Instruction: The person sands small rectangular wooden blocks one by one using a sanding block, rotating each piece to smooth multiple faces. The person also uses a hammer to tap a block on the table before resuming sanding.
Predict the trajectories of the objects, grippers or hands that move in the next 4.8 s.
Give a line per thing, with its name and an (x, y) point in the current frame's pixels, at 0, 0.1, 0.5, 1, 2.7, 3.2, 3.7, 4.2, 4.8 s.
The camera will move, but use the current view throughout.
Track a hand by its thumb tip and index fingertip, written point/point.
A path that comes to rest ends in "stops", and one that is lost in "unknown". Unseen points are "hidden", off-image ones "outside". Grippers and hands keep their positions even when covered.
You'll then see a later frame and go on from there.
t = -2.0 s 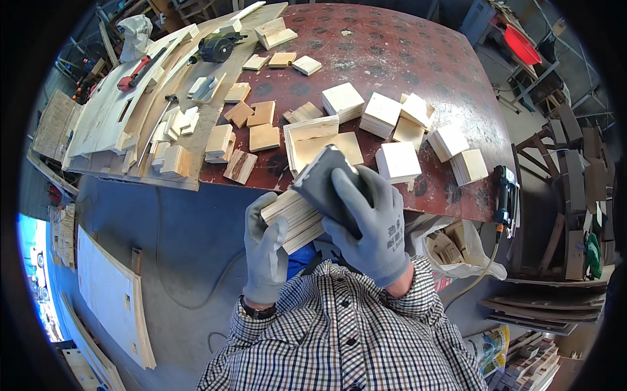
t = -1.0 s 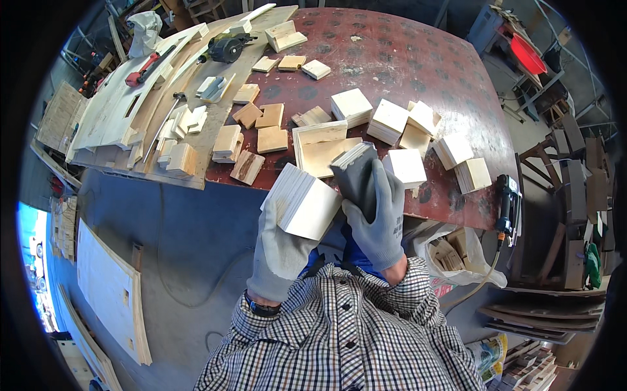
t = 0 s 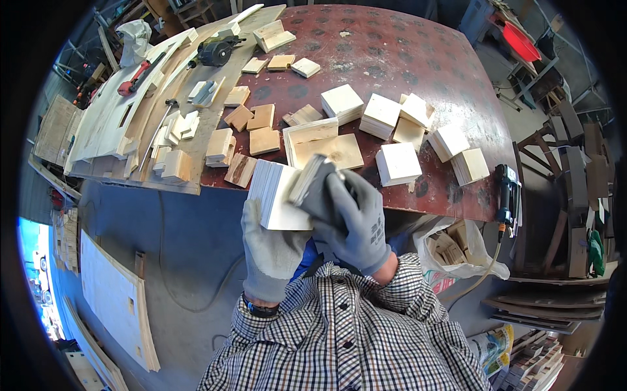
laminated plywood cube: (278, 196) (284, 200) (311, 198) (307, 228) (300, 221) (285, 219) (282, 211) (283, 204) (290, 215)
dark gray sanding block: (320, 191) (358, 170) (352, 194) (338, 193) (318, 192) (308, 205) (308, 204) (294, 207) (326, 207)
left hand: (242, 204)/(281, 185) (239, 205)/(277, 183) (245, 224)/(278, 192) (265, 231)/(295, 198) (275, 215)/(292, 194) (291, 221)/(289, 196) (284, 217)/(298, 195) (266, 206)/(298, 189) (300, 221)/(287, 192)
right hand: (319, 223)/(331, 177) (348, 193)/(374, 154) (348, 203)/(357, 173) (342, 215)/(340, 179) (322, 223)/(326, 168) (318, 230)/(319, 177) (314, 236)/(308, 195) (311, 228)/(291, 209) (337, 221)/(328, 184)

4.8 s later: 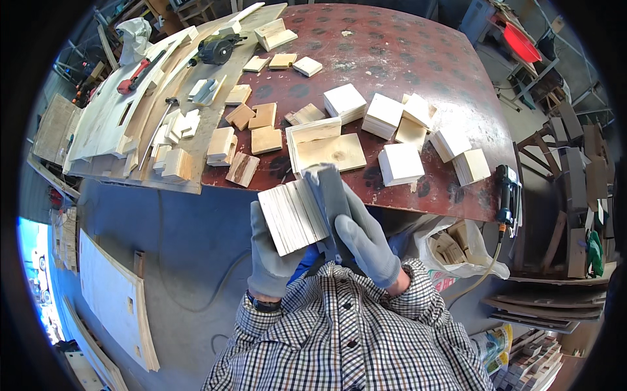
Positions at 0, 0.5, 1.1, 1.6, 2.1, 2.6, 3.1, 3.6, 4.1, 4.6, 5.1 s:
laminated plywood cube: (293, 216) (297, 225) (277, 243) (298, 267) (300, 236) (269, 217) (301, 212) (342, 219) (342, 232) (323, 226) (316, 226)
dark gray sanding block: (330, 207) (341, 214) (317, 235) (336, 227) (347, 224) (349, 240) (350, 217) (372, 193) (353, 185) (350, 207) (342, 192)
left hand: (303, 222)/(289, 192) (278, 238)/(293, 202) (240, 214)/(281, 206) (273, 258)/(291, 226) (324, 267)/(294, 244) (245, 214)/(243, 197) (269, 212)/(283, 193) (352, 249)/(305, 189) (345, 264)/(304, 190) (337, 242)/(317, 201) (328, 241)/(300, 201)
right hand: (342, 222)/(331, 184) (351, 240)/(343, 187) (321, 270)/(321, 224) (352, 246)/(332, 201) (370, 233)/(349, 198) (374, 257)/(347, 214) (359, 228)/(356, 191) (383, 212)/(375, 185) (366, 206)/(364, 182) (352, 245)/(363, 190) (342, 225)/(353, 177)

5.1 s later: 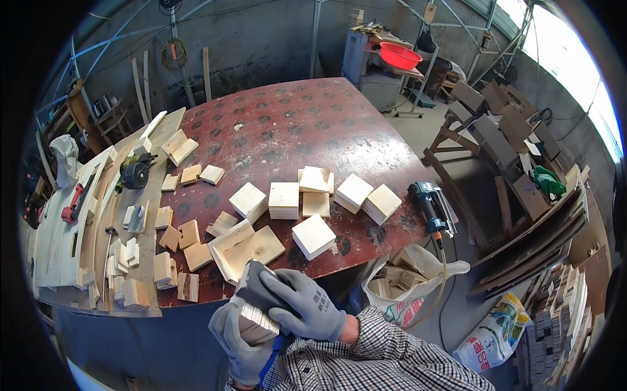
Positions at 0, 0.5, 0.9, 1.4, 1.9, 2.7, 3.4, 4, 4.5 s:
laminated plywood cube: (256, 321) (243, 318) (227, 309) (226, 307) (221, 293) (208, 351) (221, 347) (281, 323) (400, 272)
dark gray sanding block: (263, 288) (262, 294) (274, 277) (273, 277) (276, 314) (384, 270) (357, 239) stops
left hand: (273, 328)/(233, 307) (265, 329)/(217, 308) (245, 324)/(195, 305) (234, 320)/(196, 298) (193, 305)/(211, 282) (207, 352)/(225, 334) (214, 350)/(238, 330) (260, 315)/(269, 301) (222, 333)/(224, 318)
right hand: (274, 314)/(267, 273) (272, 320)/(263, 283) (278, 299)/(278, 261) (276, 299)/(275, 262) (295, 332)/(282, 290) (389, 269)/(389, 258) (352, 253)/(365, 230) (302, 347)/(293, 289) (403, 292)/(427, 252)

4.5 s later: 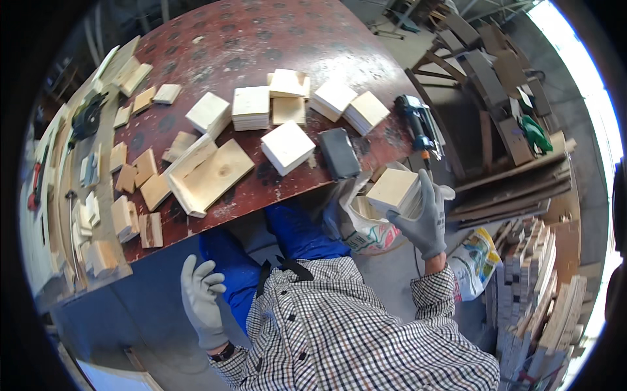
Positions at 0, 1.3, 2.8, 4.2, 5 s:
laminated plywood cube: (394, 193) (380, 197) stops
small stack of plywood squares: (288, 82) (288, 82) (290, 77) (213, 179) (203, 176)
left hand: (194, 276)/(194, 256) (182, 272)/(197, 256) (190, 209)/(186, 219) (191, 206)/(187, 215) (209, 214)/(189, 193)
right hand: (393, 216)/(424, 174) (388, 211)/(397, 207) (297, 99)/(293, 63) (231, 198)/(224, 153) (214, 195)/(217, 150)

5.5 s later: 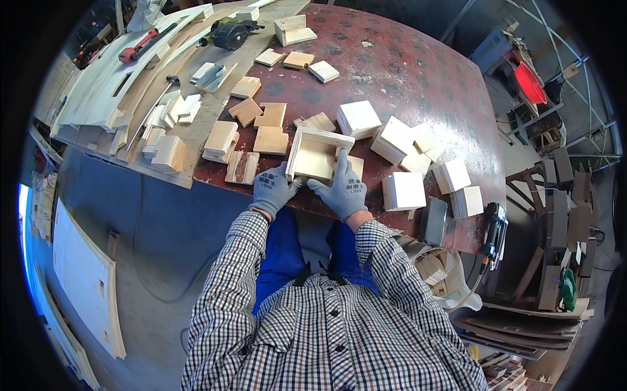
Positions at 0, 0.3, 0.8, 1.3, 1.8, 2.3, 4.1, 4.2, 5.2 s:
bunch of pale plywood squares: (418, 156) (418, 156) (418, 156) (418, 156) (421, 152) (422, 150) (414, 165) (414, 164) (452, 128)
left hand: (308, 178)/(289, 171) (308, 183)/(293, 170) (305, 187)/(294, 172) (302, 187)/(289, 176) (302, 191)/(292, 178) (304, 190)/(294, 176) (310, 188)/(297, 177) (310, 188)/(297, 178) (298, 189)/(289, 175)
right hand: (313, 182)/(344, 150) (320, 191)/(341, 158) (325, 192)/(339, 168) (426, 143)/(440, 131) (426, 151)/(438, 126) (423, 164)/(435, 131) (422, 188)/(422, 146) (423, 185)/(423, 145) (440, 130)/(446, 131)

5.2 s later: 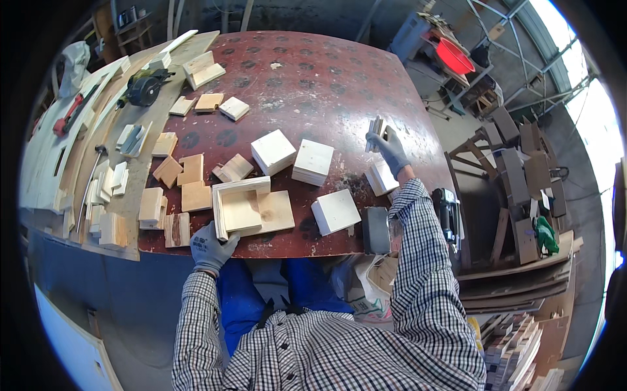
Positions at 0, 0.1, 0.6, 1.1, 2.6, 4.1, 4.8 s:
bunch of pale plywood squares: (375, 134) (387, 133) (262, 213) (251, 208) (241, 204) (235, 211) (240, 205)
right hand: (366, 138)/(374, 135) (386, 134)/(382, 131) (271, 231)/(260, 179) (261, 237)/(263, 192) (249, 224)/(266, 195) (247, 236)/(264, 197) (252, 229)/(264, 194)

